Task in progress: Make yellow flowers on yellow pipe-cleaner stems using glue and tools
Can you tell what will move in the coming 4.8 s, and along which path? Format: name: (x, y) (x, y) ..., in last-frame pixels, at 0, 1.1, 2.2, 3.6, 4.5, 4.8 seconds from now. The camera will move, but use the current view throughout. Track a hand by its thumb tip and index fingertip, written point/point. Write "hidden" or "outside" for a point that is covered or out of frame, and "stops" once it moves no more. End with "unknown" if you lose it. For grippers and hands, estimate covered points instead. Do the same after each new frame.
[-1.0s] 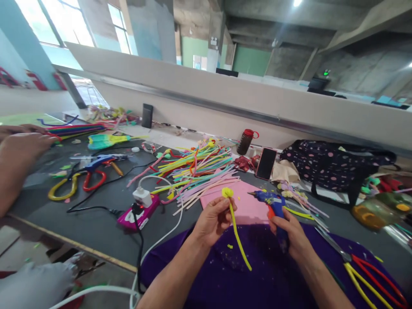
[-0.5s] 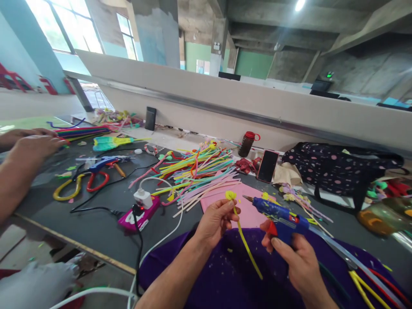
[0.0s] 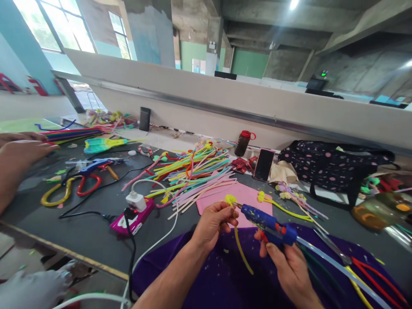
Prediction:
yellow pipe-cleaner flower with stem: (236, 233) (236, 236) (223, 239) (229, 245) stops
blue hot glue gun: (270, 226) (272, 227) (252, 213) (249, 222) stops
left hand: (235, 208)/(235, 211) (237, 210)/(238, 212) (227, 205)/(229, 205) (239, 215)/(239, 219) stops
right hand: (270, 247)/(263, 252) (267, 248)/(264, 243) (259, 218)/(258, 221) (246, 223)/(246, 228) (241, 220)/(240, 218) (243, 217)/(243, 213)

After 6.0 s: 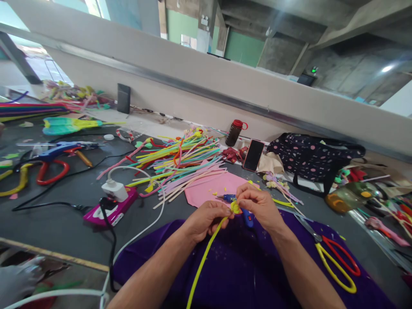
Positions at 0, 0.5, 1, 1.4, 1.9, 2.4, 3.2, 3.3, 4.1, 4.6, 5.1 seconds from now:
right hand: (239, 202)/(238, 207) (236, 203)/(237, 208) (235, 204)/(237, 209) (234, 206)/(238, 210) (234, 206)/(237, 210) (247, 199)/(242, 198) (231, 226)/(226, 210) (232, 223)/(228, 212) (237, 229)/(231, 196) (233, 223)/(229, 207) (233, 215)/(229, 208)

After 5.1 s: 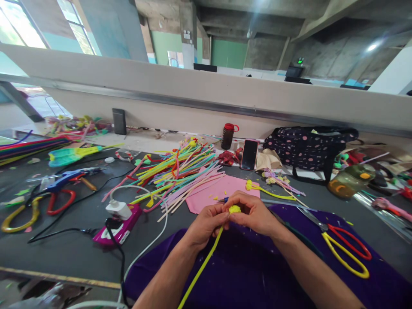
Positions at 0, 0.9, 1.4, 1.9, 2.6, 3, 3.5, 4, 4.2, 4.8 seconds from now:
yellow pipe-cleaner flower with stem: (214, 246) (226, 232) (234, 233) (237, 236) (233, 229) (227, 233) (224, 235) stops
left hand: (231, 213)/(230, 220) (221, 203)/(222, 205) (226, 213)/(222, 193) (229, 214)/(223, 196) (225, 209)/(222, 199) (225, 211)/(227, 210) (226, 216)/(231, 216) (227, 216)/(231, 217) (230, 217)/(232, 218) (232, 220)/(233, 218)
right hand: (230, 217)/(225, 211) (228, 208)/(225, 210) (224, 214)/(225, 219) (226, 216)/(227, 221) (226, 210)/(226, 215) (231, 221)/(227, 213) (236, 224)/(227, 205) (235, 221)/(227, 210) (237, 231)/(227, 203) (235, 223)/(232, 212)

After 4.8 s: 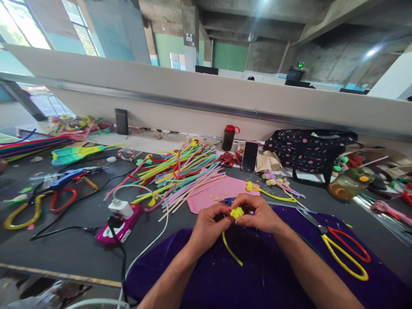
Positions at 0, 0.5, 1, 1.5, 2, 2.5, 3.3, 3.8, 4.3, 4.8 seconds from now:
yellow pipe-cleaner flower with stem: (224, 236) (216, 234) (217, 235) (221, 238) (218, 235) (218, 248) (228, 251) (252, 252) (252, 256) (260, 270)
left hand: (233, 220)/(234, 218) (217, 203)/(218, 209) (221, 205)/(223, 209) (226, 206)/(227, 213) (223, 205)/(224, 208) (224, 205)/(220, 203) (238, 214)/(238, 220) (259, 224)/(258, 228) (263, 229)/(257, 228) (269, 242)/(262, 245)
right hand: (236, 223)/(232, 212) (227, 215)/(226, 214) (229, 209)/(230, 212) (251, 187)/(248, 190) (228, 216)/(229, 220) (235, 249)/(237, 251) (248, 241)/(250, 246) (254, 235)/(250, 240) (257, 237)/(259, 247) (272, 240)/(262, 227)

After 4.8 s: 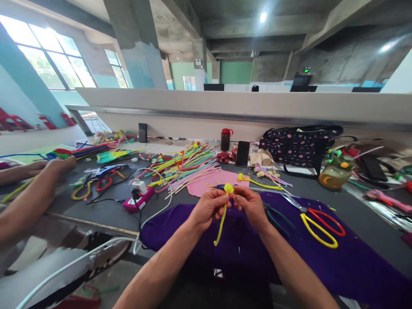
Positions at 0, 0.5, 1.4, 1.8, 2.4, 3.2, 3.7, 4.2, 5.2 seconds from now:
yellow pipe-cleaner flower with stem: (223, 216) (228, 223) (215, 221) (214, 222) (229, 225) (212, 231) (218, 233) (223, 237) (227, 234)
left hand: (229, 197)/(227, 201) (231, 202)/(230, 205) (227, 205)/(226, 207) (227, 205)/(226, 207) (228, 207)/(231, 195) (216, 207)/(217, 211) (206, 217)/(209, 198) (211, 215)/(211, 208) (211, 211)/(211, 208)
right hand: (234, 198)/(231, 193) (233, 201)/(230, 205) (228, 202)/(224, 205) (228, 202)/(225, 203) (231, 203)/(232, 210) (215, 194)/(211, 200) (207, 209)/(215, 215) (211, 215)/(218, 219) (210, 214)/(217, 218)

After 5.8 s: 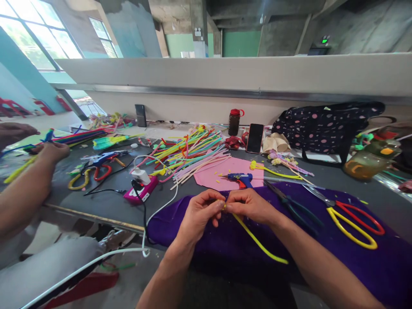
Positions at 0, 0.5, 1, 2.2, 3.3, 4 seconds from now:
yellow pipe-cleaner flower with stem: (251, 234) (254, 234) (262, 238) (220, 197) stops
left hand: (224, 203)/(224, 201) (222, 201)/(222, 199) (225, 201)/(223, 201) (221, 201)/(219, 190) stops
right hand: (227, 207)/(232, 215) (224, 211)/(225, 211) (224, 206)/(226, 213) (226, 202)/(225, 209) (228, 203)/(227, 210) (225, 205)/(224, 208)

